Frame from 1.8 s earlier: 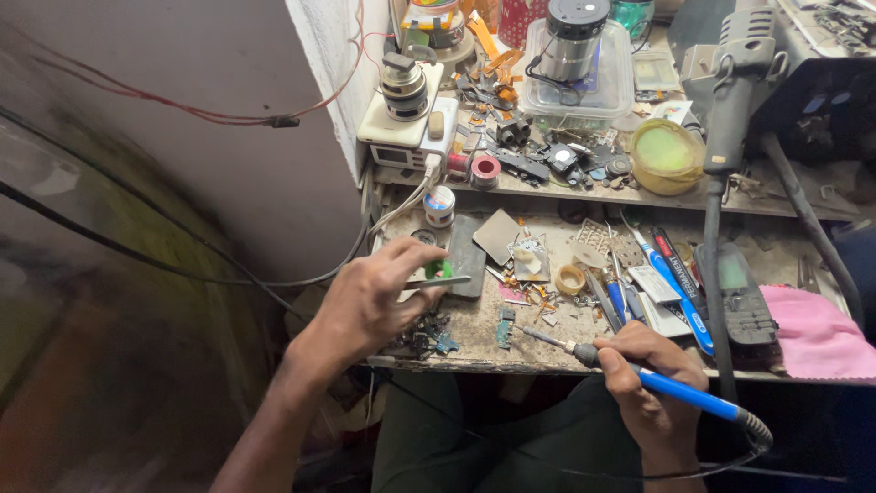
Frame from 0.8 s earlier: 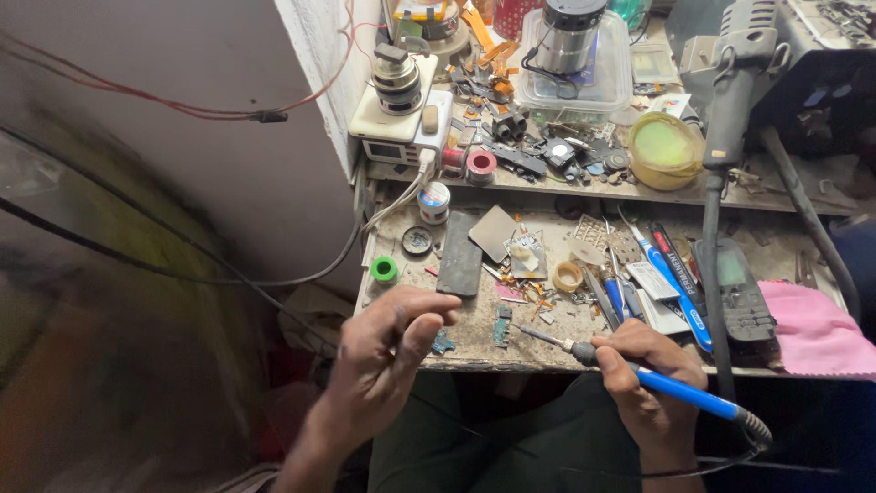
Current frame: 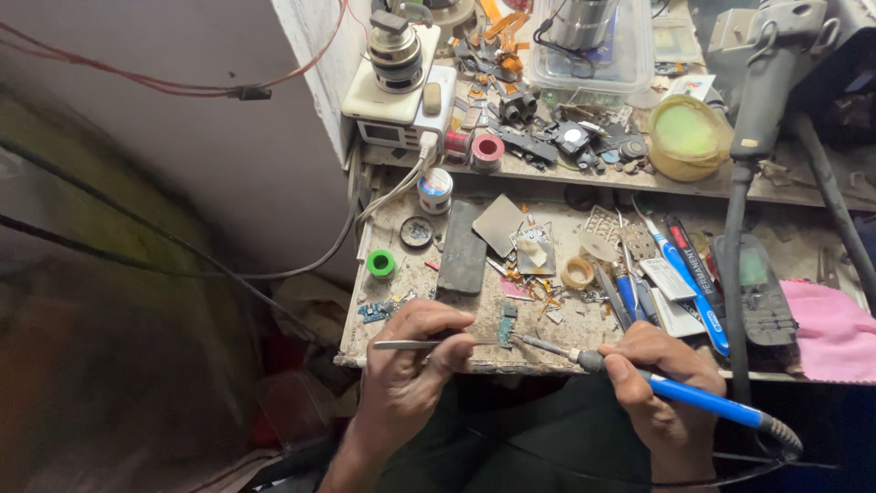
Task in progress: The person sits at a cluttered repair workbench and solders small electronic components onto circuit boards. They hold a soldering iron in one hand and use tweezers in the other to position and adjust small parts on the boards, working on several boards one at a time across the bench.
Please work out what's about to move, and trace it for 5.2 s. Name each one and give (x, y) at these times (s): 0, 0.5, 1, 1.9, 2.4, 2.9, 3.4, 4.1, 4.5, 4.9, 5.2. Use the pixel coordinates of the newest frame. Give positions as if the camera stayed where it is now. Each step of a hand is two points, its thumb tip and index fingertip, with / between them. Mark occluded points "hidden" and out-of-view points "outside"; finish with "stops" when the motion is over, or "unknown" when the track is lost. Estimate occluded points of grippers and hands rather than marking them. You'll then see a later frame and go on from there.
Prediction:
blue soldering iron: (654, 383) (652, 383) (652, 383) (655, 383) (653, 383) (656, 383) (656, 383) (661, 383) (678, 383) (698, 371) (698, 375)
metal tweezers: (430, 344) (447, 343) (447, 343) (449, 344) (448, 343) (440, 346) (425, 347) stops
left hand: (465, 341)/(465, 322) (488, 346)/(476, 330) (488, 344)/(476, 332) (490, 346)/(475, 333) (489, 345)/(475, 332) (485, 347)/(472, 333) (476, 341)/(461, 323) (469, 338)/(461, 324) stops
right hand: (612, 358)/(609, 352) (608, 359)/(607, 352) (608, 360)/(607, 352) (611, 360)/(607, 352) (610, 357)/(607, 352) (613, 355)/(611, 353) (617, 357)/(613, 352) (618, 356)/(613, 347) (638, 351)/(628, 347) (661, 333)/(654, 333) (664, 339)/(655, 339)

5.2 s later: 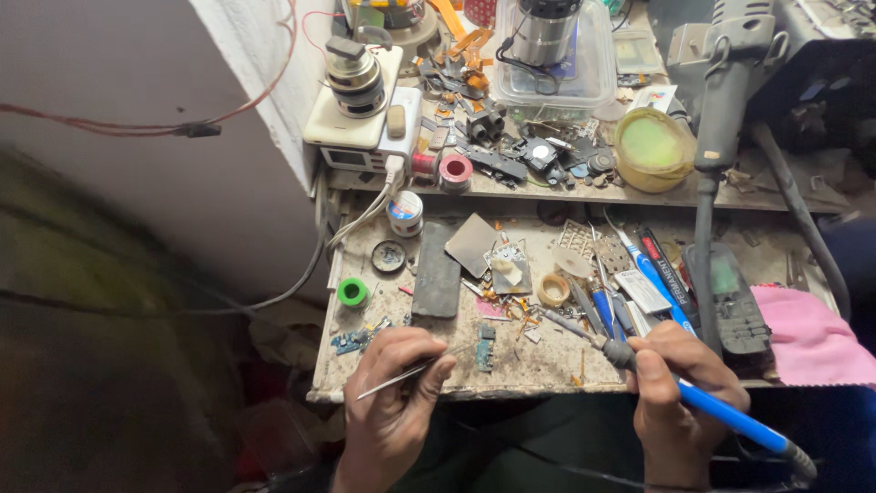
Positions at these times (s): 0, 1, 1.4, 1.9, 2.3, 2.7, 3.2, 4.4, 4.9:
blue soldering iron: (680, 389) (681, 394) (690, 391) (688, 385) (685, 382) (690, 380) (678, 369) (693, 375) (693, 364)
metal tweezers: (402, 377) (495, 358) (512, 345) (531, 330) (531, 325) (538, 319) hidden hidden (374, 414)
left hand: (450, 361)/(436, 345) (487, 366)/(497, 340) (518, 345)/(517, 332) (525, 341)/(516, 323) (520, 344)/(514, 331) (523, 331)/(520, 314) (486, 83)/(462, 91) (506, 163)/(502, 144) (385, 381)/(435, 355)
right hand: (644, 354)/(636, 353) (654, 366)/(648, 357) (669, 356)/(657, 346) (670, 348)/(662, 333) (668, 344)/(658, 331) (675, 344)/(666, 328) (663, 344)/(655, 325) (683, 350)/(676, 318) (668, 347)/(680, 312)

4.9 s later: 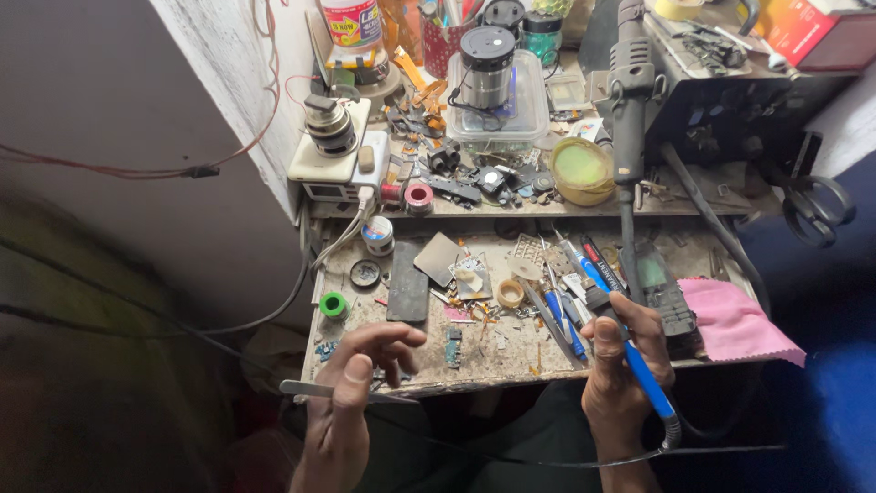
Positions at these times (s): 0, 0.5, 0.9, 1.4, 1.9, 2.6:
metal tweezers: (349, 393) (498, 315) (504, 294) (524, 329) (525, 331) (515, 323)
left hand: (357, 364)/(400, 342) (498, 329)/(500, 304) (492, 303)/(495, 293) (510, 338)/(505, 332) (509, 340)/(511, 329) (496, 329)/(498, 307)
right hand: (602, 328)/(613, 300) (615, 341)/(618, 301) stops

